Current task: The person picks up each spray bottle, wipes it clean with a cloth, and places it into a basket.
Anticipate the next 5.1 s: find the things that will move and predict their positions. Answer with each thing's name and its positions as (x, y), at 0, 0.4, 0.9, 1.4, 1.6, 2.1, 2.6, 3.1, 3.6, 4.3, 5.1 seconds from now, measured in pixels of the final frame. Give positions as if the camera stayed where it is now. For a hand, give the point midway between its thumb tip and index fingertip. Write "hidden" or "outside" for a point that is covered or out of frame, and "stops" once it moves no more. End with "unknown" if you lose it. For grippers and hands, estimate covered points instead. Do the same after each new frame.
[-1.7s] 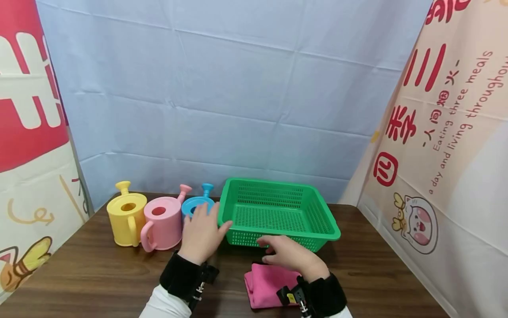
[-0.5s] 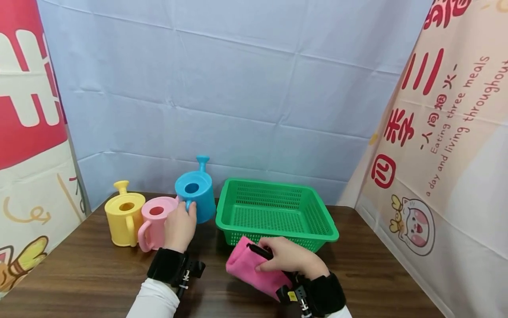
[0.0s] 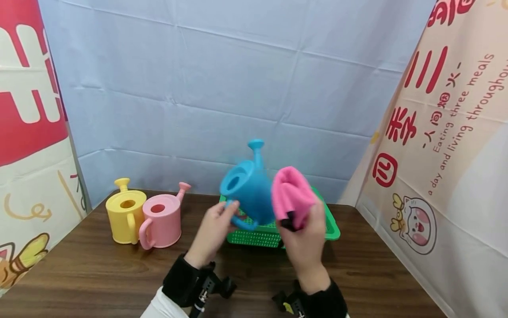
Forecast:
blue watering can: (250, 190) (246, 187) (262, 206) (254, 198) (266, 208) (252, 183) (259, 205) (250, 185) (260, 203) (252, 185) (266, 207)
pink cloth with black trim: (292, 196) (259, 202) (293, 201) (278, 196) (298, 202) (262, 204) (292, 200) (264, 204) (291, 199) (267, 204) (299, 203)
left hand: (243, 207) (256, 215) (259, 223) (261, 221) (262, 225) (258, 215) (262, 225) (258, 215) (262, 223) (258, 218) (264, 224)
right hand: (288, 206) (266, 207) (290, 201) (280, 203) (298, 204) (272, 207) (293, 209) (273, 208) (288, 208) (274, 207) (300, 205)

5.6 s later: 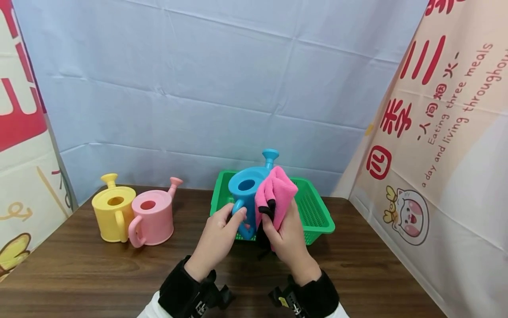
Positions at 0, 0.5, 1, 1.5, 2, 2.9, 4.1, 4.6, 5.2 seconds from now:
blue watering can: (247, 193) (254, 189) (255, 195) (245, 184) (266, 203) (255, 192) (257, 192) (266, 197) (249, 182)
pink cloth with black trim: (275, 194) (286, 196) (286, 196) (261, 205) (301, 199) (283, 194) (289, 193) (300, 195) (267, 199)
right hand: (271, 205) (284, 201) (285, 202) (268, 208) (301, 197) (285, 198) (284, 201) (298, 194) (276, 199)

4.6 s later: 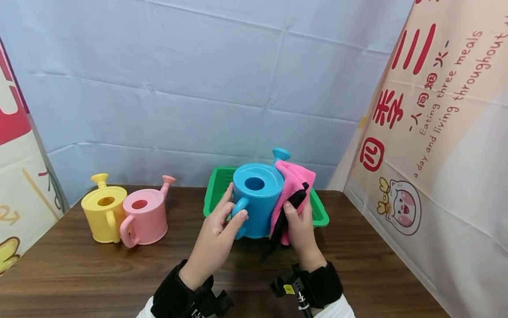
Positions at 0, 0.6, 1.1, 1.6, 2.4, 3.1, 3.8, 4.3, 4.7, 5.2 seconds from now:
blue watering can: (258, 197) (240, 182) (255, 198) (238, 182) (254, 198) (236, 178) (254, 195) (239, 175) (261, 190) (247, 187)
pink cloth with black trim: (292, 193) (259, 198) (293, 191) (259, 196) (291, 192) (251, 195) (289, 190) (252, 196) (302, 188) (280, 192)
left hand: (251, 215) (244, 210) (251, 213) (242, 207) (248, 212) (238, 205) (246, 210) (242, 206) (249, 215) (246, 209)
right hand: (291, 192) (268, 199) (291, 193) (265, 199) (288, 191) (258, 197) (288, 191) (261, 199) (291, 198) (267, 204)

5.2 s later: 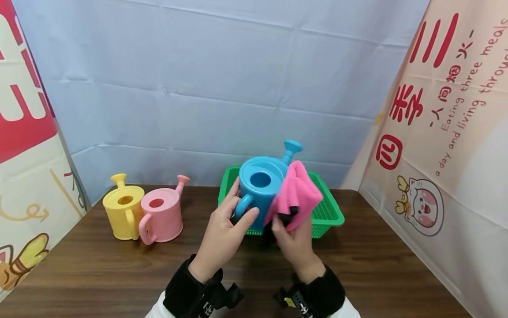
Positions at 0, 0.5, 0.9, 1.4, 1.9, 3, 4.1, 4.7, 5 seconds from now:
blue watering can: (261, 189) (260, 178) (268, 195) (259, 195) (242, 198) (250, 199) (249, 200) (262, 204) (257, 202)
pink cloth with black trim: (295, 194) (275, 199) (306, 193) (292, 192) (275, 197) (284, 192) (284, 193) (302, 192) (291, 192)
left hand: (261, 212) (263, 210) (263, 218) (257, 221) (265, 226) (259, 225) (261, 228) stops
right hand: (282, 206) (284, 198) (300, 195) (289, 202) (279, 203) (287, 201) (285, 198) (303, 194) (293, 201)

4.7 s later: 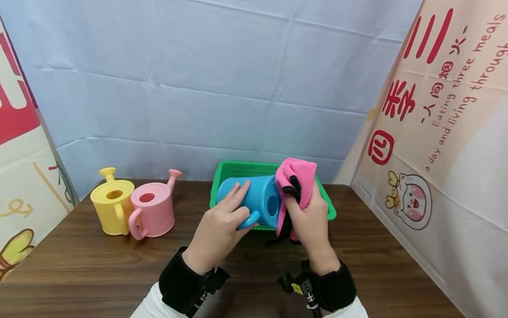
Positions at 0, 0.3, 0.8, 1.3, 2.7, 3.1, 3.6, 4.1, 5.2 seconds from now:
blue watering can: (254, 200) (249, 198) (254, 179) (248, 197) (253, 199) (249, 198) (238, 192) (258, 188) (244, 190)
pink cloth with black trim: (294, 187) (283, 188) (252, 212) (284, 187) (290, 187) (282, 188) (267, 195) (315, 178) (289, 188)
left hand: (257, 226) (256, 225) (251, 202) (253, 225) (255, 227) (252, 227) (249, 220) (244, 217) (226, 203)
right hand: (296, 189) (285, 196) (257, 212) (284, 194) (292, 190) (283, 196) (270, 201) (308, 186) (290, 197)

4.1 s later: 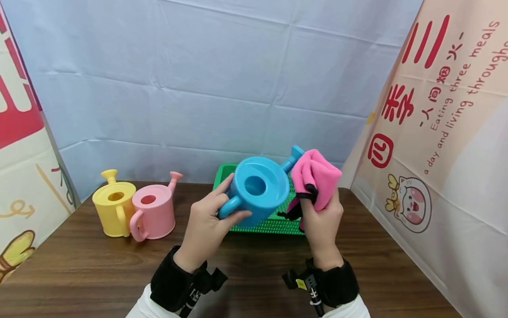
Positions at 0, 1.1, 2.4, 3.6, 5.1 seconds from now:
blue watering can: (259, 189) (245, 191) (264, 194) (265, 202) (275, 220)
pink cloth with black trim: (315, 179) (289, 190) (312, 184) (335, 182) (311, 199)
left hand: (245, 218) (227, 204) (244, 226) (241, 230) (271, 251)
right hand: (309, 187) (291, 198) (308, 185) (334, 180) (313, 199)

